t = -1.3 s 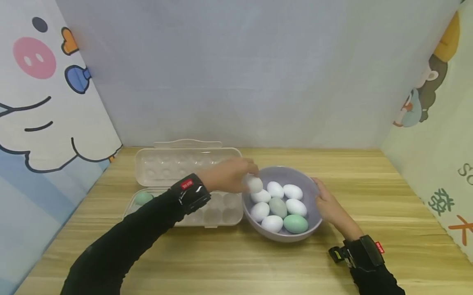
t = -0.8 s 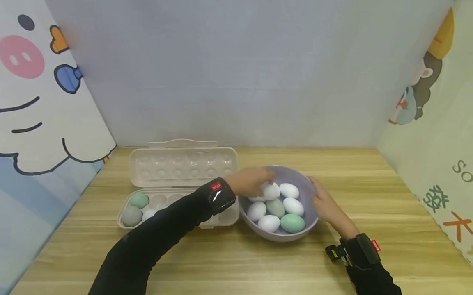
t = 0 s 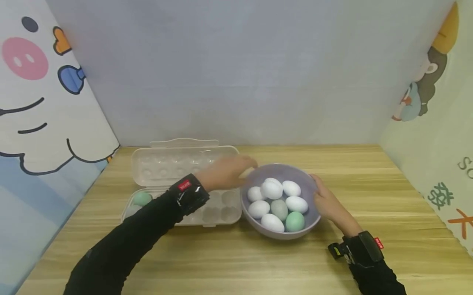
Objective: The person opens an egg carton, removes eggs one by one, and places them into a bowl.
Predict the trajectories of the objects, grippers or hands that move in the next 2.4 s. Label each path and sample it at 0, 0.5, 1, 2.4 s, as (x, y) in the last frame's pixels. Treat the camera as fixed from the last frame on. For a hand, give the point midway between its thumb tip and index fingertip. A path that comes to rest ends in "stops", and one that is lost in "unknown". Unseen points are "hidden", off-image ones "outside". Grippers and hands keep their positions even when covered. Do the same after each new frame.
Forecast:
white egg: (153, 215) (153, 215) (154, 214) (154, 190)
left hand: (250, 173) (165, 180) (160, 209) (157, 188)

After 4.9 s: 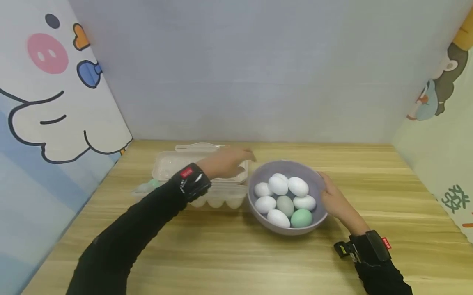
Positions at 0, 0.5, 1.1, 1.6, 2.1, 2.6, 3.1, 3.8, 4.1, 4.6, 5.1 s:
gray egg: (143, 189) (139, 189) (175, 175) (203, 163) (278, 195) (277, 199) stops
green egg: (154, 184) (154, 184) (154, 184) (154, 184) (154, 184) (154, 184) (154, 184) (152, 187) (156, 183) (192, 161) (292, 183)
left hand: (245, 165) (152, 184) (148, 185) (205, 166) (273, 194) (273, 196) (248, 174) (153, 185) (157, 182) (193, 165) (287, 184)

